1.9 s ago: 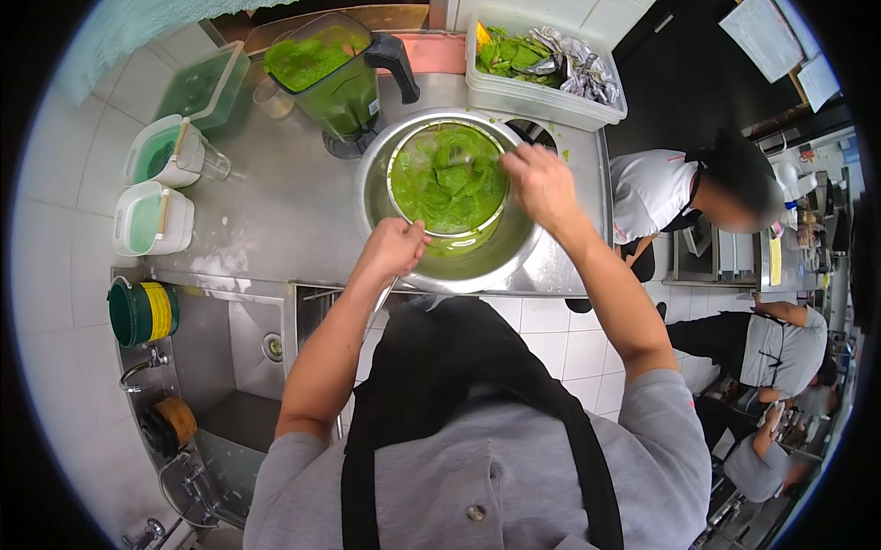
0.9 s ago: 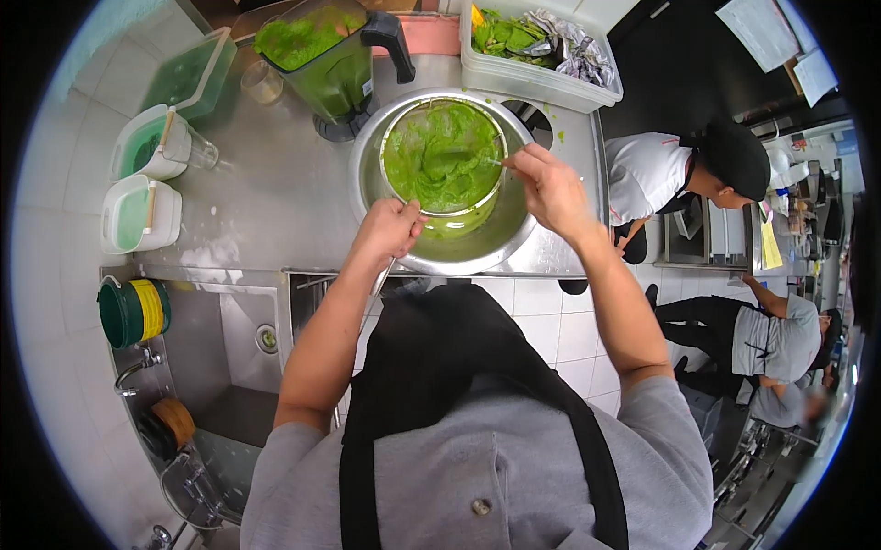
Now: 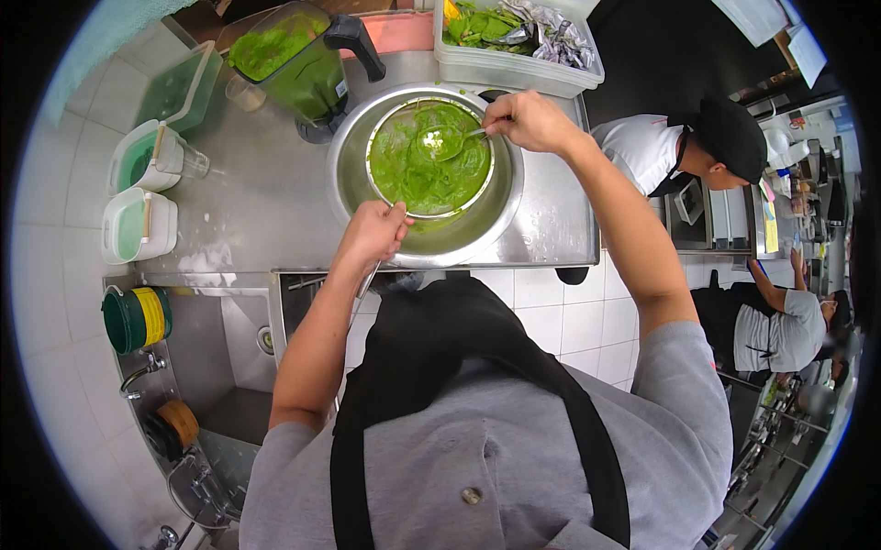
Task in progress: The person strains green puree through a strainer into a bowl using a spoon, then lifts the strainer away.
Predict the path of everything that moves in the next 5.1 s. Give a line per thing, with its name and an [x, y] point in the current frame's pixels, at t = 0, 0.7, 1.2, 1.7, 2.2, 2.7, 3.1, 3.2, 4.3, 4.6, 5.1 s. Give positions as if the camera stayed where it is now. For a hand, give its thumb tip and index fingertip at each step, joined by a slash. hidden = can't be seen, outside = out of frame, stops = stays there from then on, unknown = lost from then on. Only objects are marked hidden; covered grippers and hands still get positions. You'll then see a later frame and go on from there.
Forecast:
large metal spoon: [446, 142] [438, 157] [431, 156] [433, 141] [429, 150] [432, 154] [421, 165] [431, 159] [444, 175] [444, 151] [449, 169]
left hand: [404, 203]/[408, 224] [403, 208]/[405, 228] [400, 206]/[403, 226] [393, 203]/[397, 223] [392, 208]/[394, 227] [398, 209]/[400, 229] [397, 206]/[399, 227] [397, 208]/[398, 228] [388, 197]/[391, 219] stops
right hand: [496, 128]/[489, 125] [488, 136]/[484, 134] [482, 137]/[475, 134] [493, 125]/[481, 122] [485, 132]/[475, 130] [482, 129]/[475, 127] [476, 137]/[469, 134] [483, 130]/[474, 128] [476, 186]/[479, 175] [487, 205]/[492, 187] [482, 217]/[485, 199]

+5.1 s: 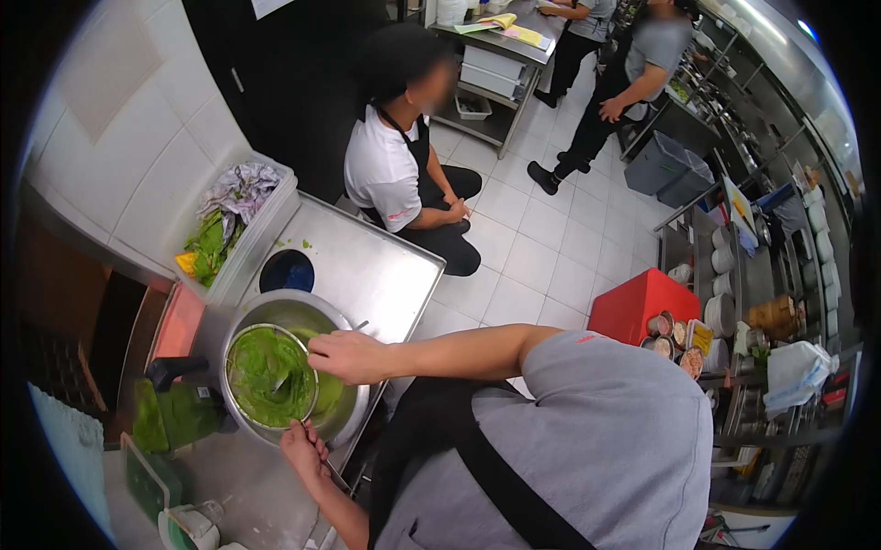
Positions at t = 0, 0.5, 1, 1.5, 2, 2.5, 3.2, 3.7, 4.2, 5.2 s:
large metal spoon: [282, 378] [293, 370] [262, 370] [249, 369] [277, 385] [267, 361] [275, 376] [265, 365] [290, 376] [257, 376]
right hand: [332, 371]/[317, 364] [306, 353]/[296, 350] [291, 335]/[273, 339] [281, 337]/[264, 343] [310, 340]/[301, 349] [278, 307]/[273, 316] [284, 334]/[282, 335] [289, 338]/[282, 335] [288, 338]/[284, 334] [278, 332]/[271, 336]

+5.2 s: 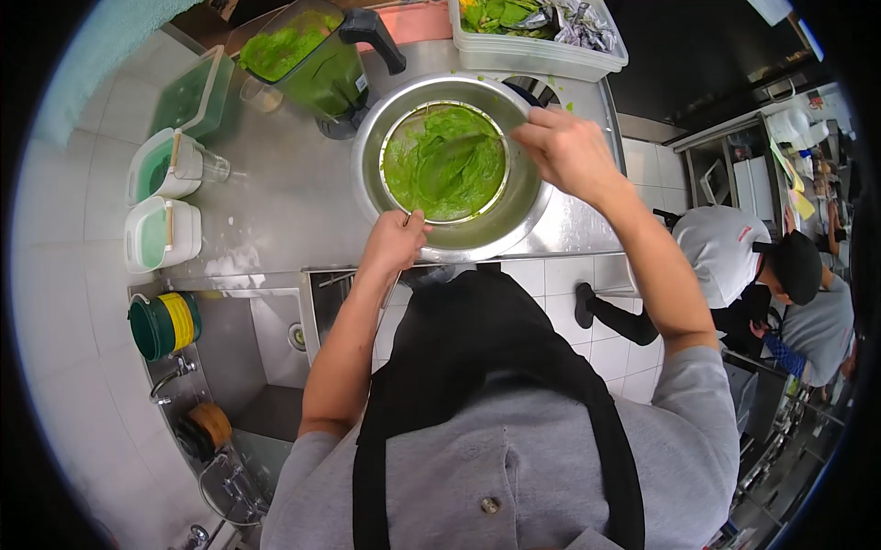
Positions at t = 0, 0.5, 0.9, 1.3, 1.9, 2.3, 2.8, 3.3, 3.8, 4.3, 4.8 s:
round metal mesh strainer: [443, 162] [448, 164] [446, 167] [450, 168] [452, 174] [454, 180] [444, 171] [450, 174] [453, 175] [453, 175] [444, 168]
large metal spoon: [460, 147] [471, 151] [464, 144] [453, 156] [459, 165] [467, 163] [472, 145] [462, 167] [462, 155] [456, 160] [464, 184]
left hand: [422, 209]/[426, 229] [424, 211]/[428, 232] [424, 216]/[429, 237] [429, 220]/[433, 240] [428, 225]/[432, 245] [429, 229]/[432, 251] [422, 223]/[423, 243] stops
right hand: [533, 150]/[524, 144] [535, 126]/[524, 121] [514, 132]/[511, 129] [510, 144]/[504, 141] [516, 149]/[511, 146] [521, 140]/[514, 137] [530, 142]/[521, 136] [518, 157]/[509, 152] [518, 156]/[509, 150] [517, 165]/[499, 153] [529, 180]/[505, 164]

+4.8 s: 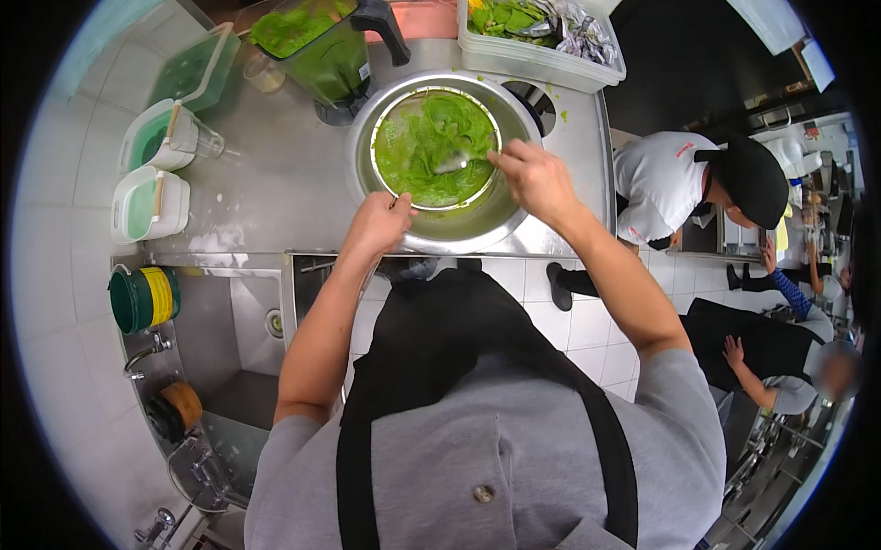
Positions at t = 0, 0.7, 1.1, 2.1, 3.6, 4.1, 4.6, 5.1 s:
large metal spoon: [453, 161] [455, 134] [487, 125] [460, 140] [457, 142] [463, 140] [453, 144] [448, 139]
right hand: [514, 161]/[492, 145] [506, 185]/[491, 148] [508, 200]/[501, 164] [535, 166]/[504, 142] [502, 125]/[493, 126] [509, 117]/[497, 120] [503, 122]/[491, 123] [494, 125]/[481, 123]

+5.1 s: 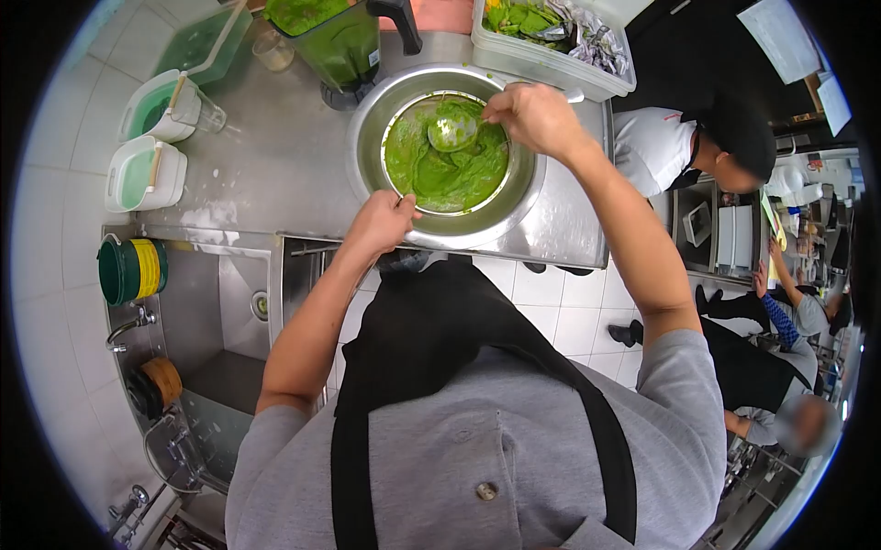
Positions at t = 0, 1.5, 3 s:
round metal mesh strainer: [446, 153] [446, 134] [554, 18]
large metal spoon: [454, 131] [475, 124] [612, 60]
left hand: [414, 195]/[413, 217] [414, 179]/[419, 200] [517, 29]/[513, 1]
right hand: [501, 121]/[489, 118] [523, 156]/[515, 142] [598, 98]/[602, 96]

